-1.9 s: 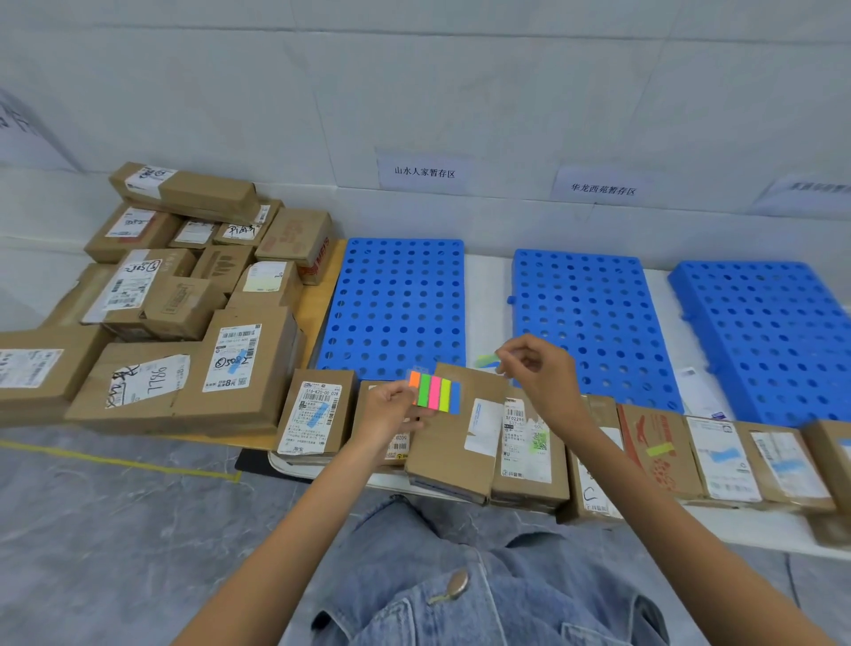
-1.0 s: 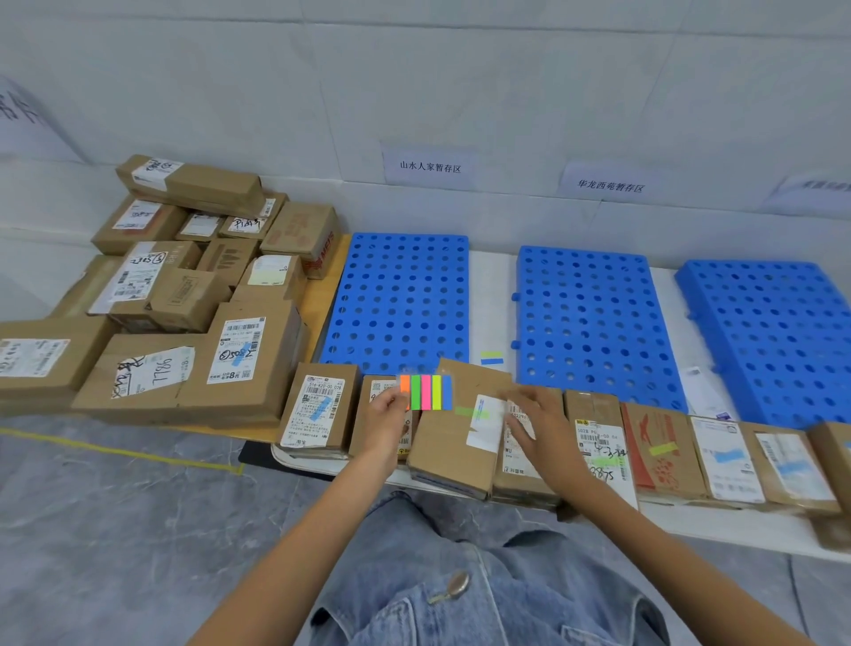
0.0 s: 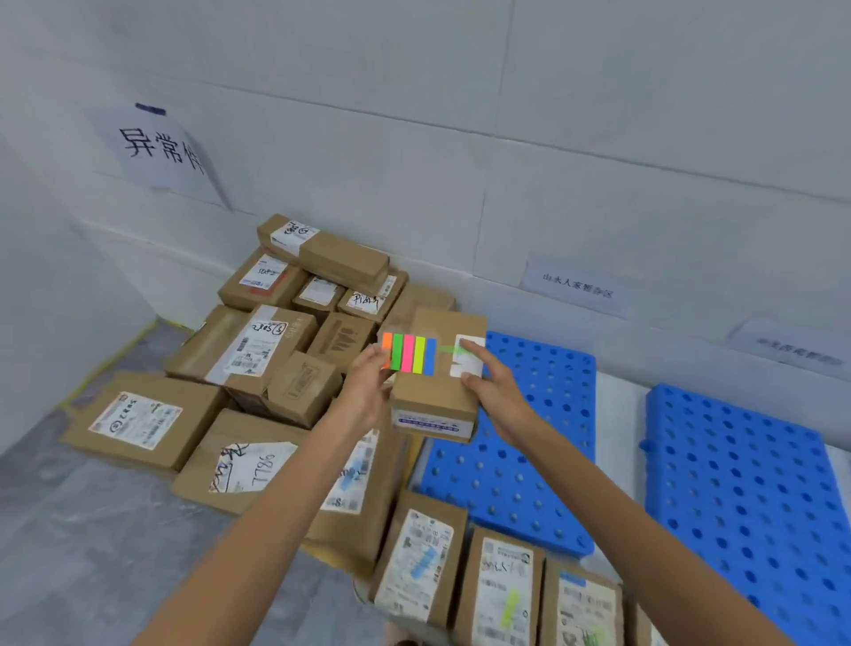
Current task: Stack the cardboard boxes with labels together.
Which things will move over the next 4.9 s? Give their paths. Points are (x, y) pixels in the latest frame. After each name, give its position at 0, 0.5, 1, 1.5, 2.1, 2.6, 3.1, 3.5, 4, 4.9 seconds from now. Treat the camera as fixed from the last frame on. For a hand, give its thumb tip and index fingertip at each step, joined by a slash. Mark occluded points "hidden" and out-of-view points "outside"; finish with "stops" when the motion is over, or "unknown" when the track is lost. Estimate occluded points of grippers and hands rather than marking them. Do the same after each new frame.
multicolored sticky tab pad: (408, 353) (374, 299) (303, 375) (294, 354) (443, 423) (595, 570) (596, 591) (617, 598) (619, 598) (640, 610)
cardboard box with wraparound white label: (440, 373) (383, 302) (373, 314) stops
small clear-taped cardboard box: (302, 388) (302, 388) (302, 388) (310, 383) (480, 466) (613, 599) outside outside stops
green sticky tab: (453, 350) (411, 321) (379, 299) stops
left hand: (389, 352)/(398, 353) (348, 288)/(356, 290) (275, 359)/(282, 363) (261, 346)/(272, 349) (435, 443)/(452, 436) (603, 597)/(625, 613) (617, 635)/(620, 623) outside/(658, 641) (633, 644)/(650, 631) outside
right hand: (465, 374)/(462, 342) (404, 314)/(396, 289) (353, 367)/(346, 359) (327, 374)/(334, 364) (501, 467)/(529, 476) outside outside/(696, 640) outside/(656, 627) outside/(663, 635) outside

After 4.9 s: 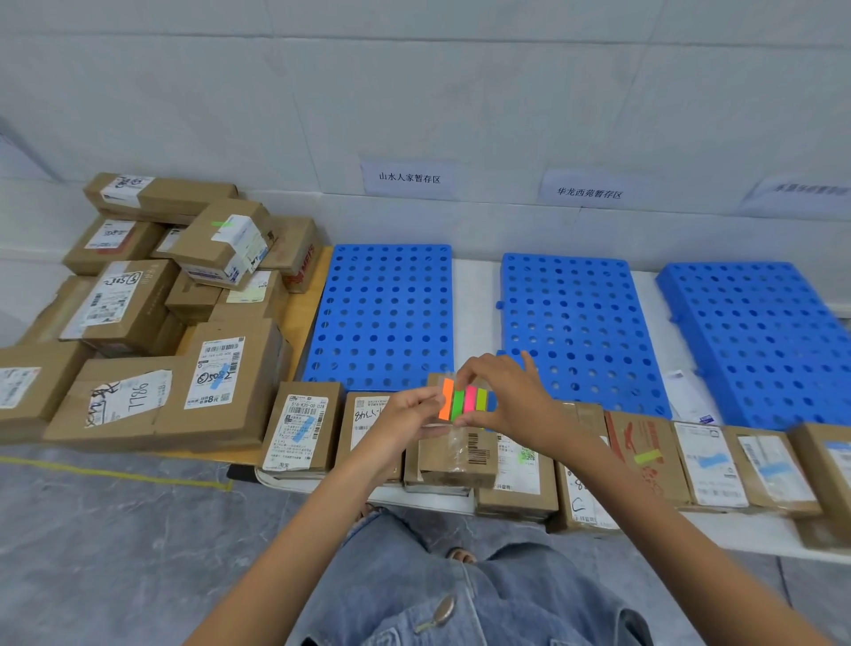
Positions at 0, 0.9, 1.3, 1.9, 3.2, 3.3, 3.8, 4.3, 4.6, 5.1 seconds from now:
multicolored sticky tab pad: (468, 401) (457, 411) (413, 400) (409, 399) (476, 362) stops
small clear-taped cardboard box: (457, 452) (457, 452) (457, 452) (457, 452) (457, 452) (457, 452) (412, 382) (184, 304) (151, 322) (141, 304)
green sticky tab: hidden (472, 366) (458, 403) hidden (459, 428) (459, 428) (414, 376) (171, 275) (140, 282) hidden
left hand: (442, 398)/(460, 394) (448, 415)/(455, 402) (407, 405)/(410, 397) (402, 403)/(404, 394) (409, 352)/(418, 351) (416, 364)/(416, 363) (407, 351)/(384, 326) (149, 265)/(144, 265) (101, 259)/(127, 297) (103, 259)/(117, 301)
right hand: (452, 420)/(461, 390) (473, 383)/(472, 387) (472, 405)/(472, 409) (506, 435)/(459, 414) (500, 350)/(500, 346) (493, 357)/(489, 354) (413, 375)/(434, 321) (163, 265)/(202, 232) (126, 271)/(150, 277) (123, 266)/(154, 269)

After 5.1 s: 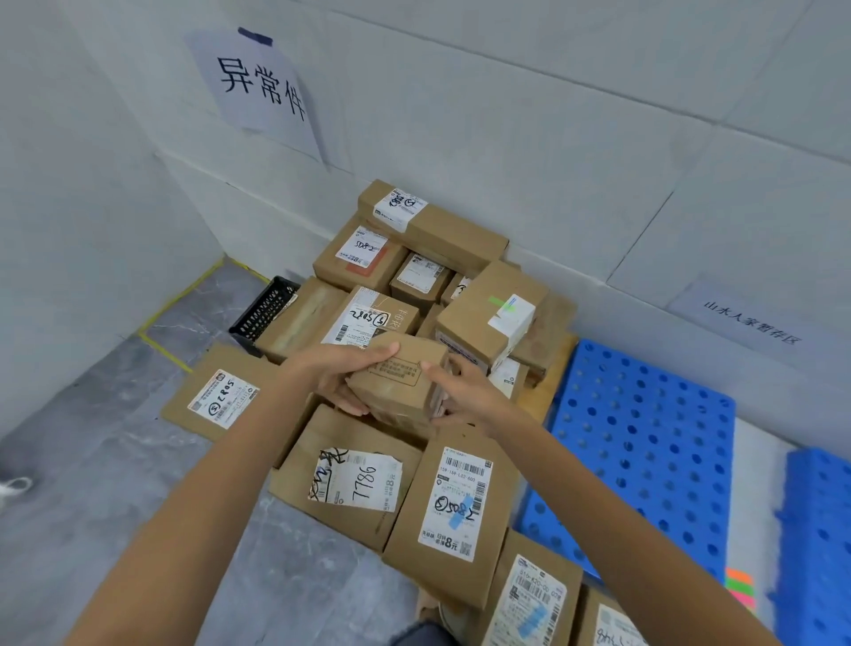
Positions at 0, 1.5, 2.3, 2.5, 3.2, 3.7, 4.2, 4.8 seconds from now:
small clear-taped cardboard box: (399, 378) (413, 394) stops
labeled cardboard box with white tape stripe: (368, 324) (366, 340) (397, 270) (521, 311) outside outside stops
left hand: (404, 347)/(386, 378) (345, 337)/(328, 326) (370, 264)/(338, 237) (508, 336)/(477, 274) outside (764, 625)/(746, 582) (716, 552)/(731, 569) (727, 542)/(747, 559)
right hand: (422, 363)/(434, 357) (388, 332)/(381, 336) (430, 276)/(422, 232) (570, 346)/(566, 295) outside outside (747, 628)/(748, 568) (748, 630)/(753, 565)

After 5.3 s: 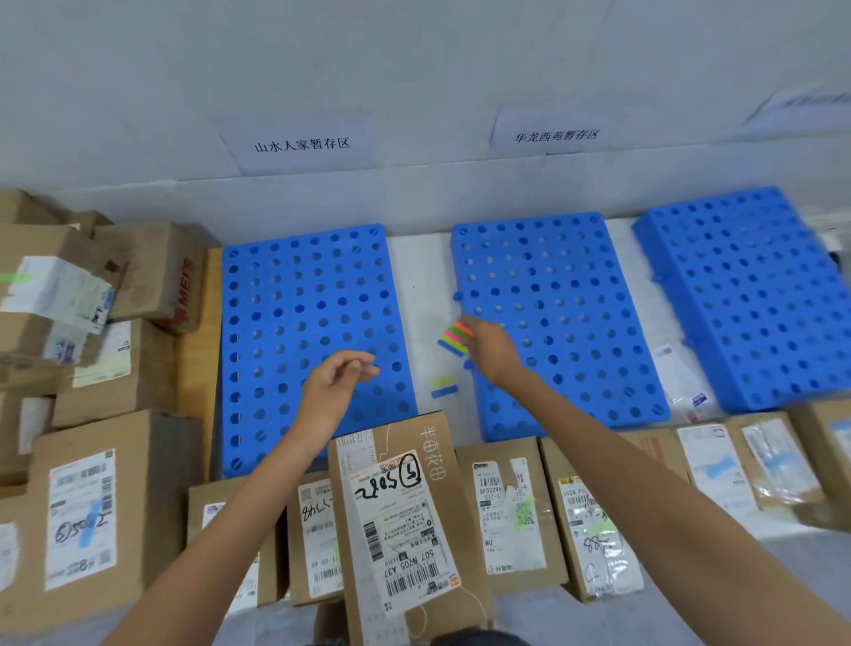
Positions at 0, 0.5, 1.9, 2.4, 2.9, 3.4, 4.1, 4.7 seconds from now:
multicolored sticky tab pad: (457, 340) (429, 330) stops
clear sheet with yellow and blue tabs: (443, 386) (443, 386) (443, 386) (443, 386) (443, 386) (443, 386) (443, 386) (427, 360)
left hand: (357, 360)/(374, 361) (357, 366)/(374, 367) (337, 378)/(354, 377) (328, 379)/(343, 377) (323, 385)/(338, 382) (319, 389)/(334, 387) (320, 389)/(336, 388) (373, 352)/(386, 355)
right hand: (467, 337)/(461, 337) (448, 346)/(445, 326) (435, 383)/(440, 354) (467, 392)/(459, 378) (452, 403)/(448, 374) (441, 413)/(449, 372) (445, 378)/(424, 347) (454, 375)/(447, 360)

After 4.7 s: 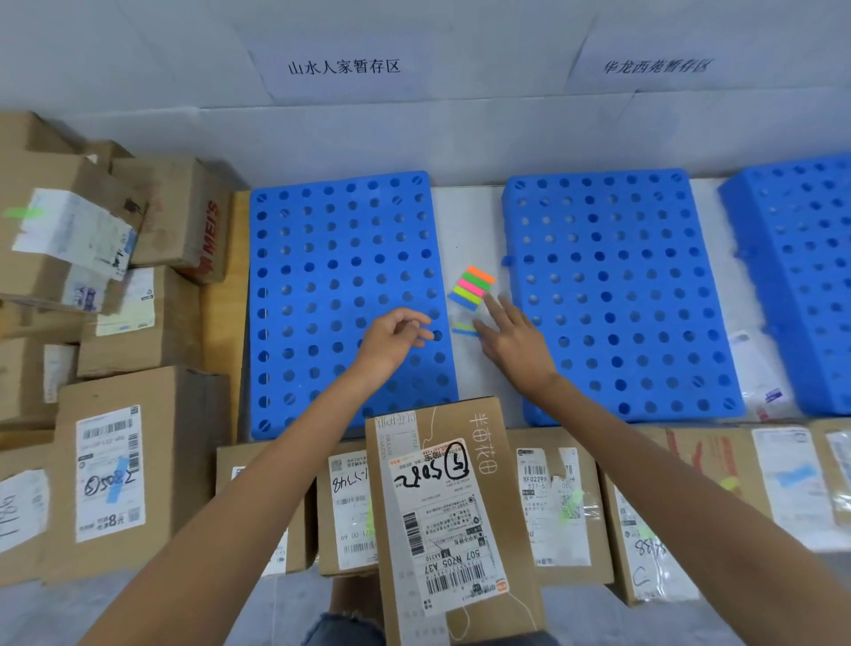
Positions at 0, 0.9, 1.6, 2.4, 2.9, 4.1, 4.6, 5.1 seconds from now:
labeled cardboard box with white tape stripe: (452, 522) (452, 522) (452, 522) (452, 522) (452, 522) (452, 522) (449, 509) (374, 482)
clear sheet with yellow and blue tabs: (464, 328) (512, 565) outside outside outside (313, 567) hidden hidden
blue sticky tab: hidden hidden hidden hidden (482, 552) (458, 547) (463, 528) (377, 513)
left hand: (414, 320)/(428, 324) (503, 486)/(519, 435) (475, 562)/(526, 564) (444, 522)/(526, 508) (459, 522)/(530, 521) (322, 536)/(309, 512) (356, 528)/(352, 495) (303, 539)/(251, 464)
right hand: (498, 349)/(491, 332) (507, 468)/(486, 403) (451, 542)/(463, 536) (476, 521)/(454, 513) (481, 516)/(479, 526) (475, 529)/(466, 530) (484, 503)/(477, 488) (416, 486)/(379, 449)

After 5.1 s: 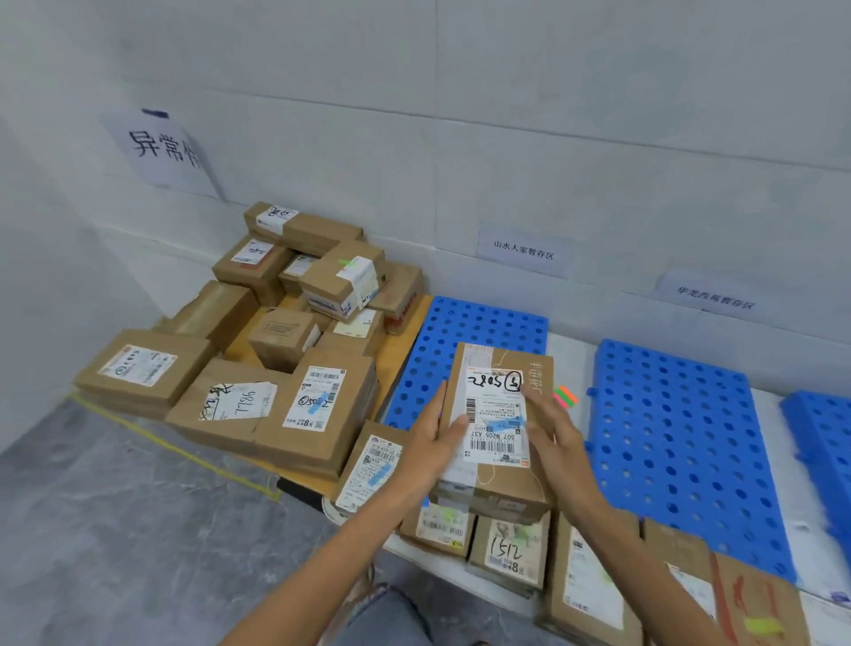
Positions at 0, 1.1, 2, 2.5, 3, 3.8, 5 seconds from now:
labeled cardboard box with white tape stripe: (496, 428) (222, 270) (249, 312) stops
cardboard box with orange-cornered 2805 label: (144, 370) (144, 370) (147, 366) (156, 375) (69, 318) (504, 398) (521, 494)
clear sheet with yellow and blue tabs: hidden hidden hidden hidden hidden (428, 502) (445, 499)
blue sticky tab: (504, 425) (235, 275) (237, 302) (238, 316) stops
left hand: (468, 413)/(450, 376) (196, 267)/(203, 252) (103, 332)/(97, 316) (133, 368)/(112, 387) (48, 326)/(28, 326) (459, 387)/(445, 361) (435, 495)/(426, 475)
right hand: (529, 420)/(520, 385) (241, 274)/(245, 250) (202, 316)/(192, 316) (178, 344)/(177, 328) (104, 314)/(101, 285) (521, 400)/(518, 364) (537, 501)/(557, 456)

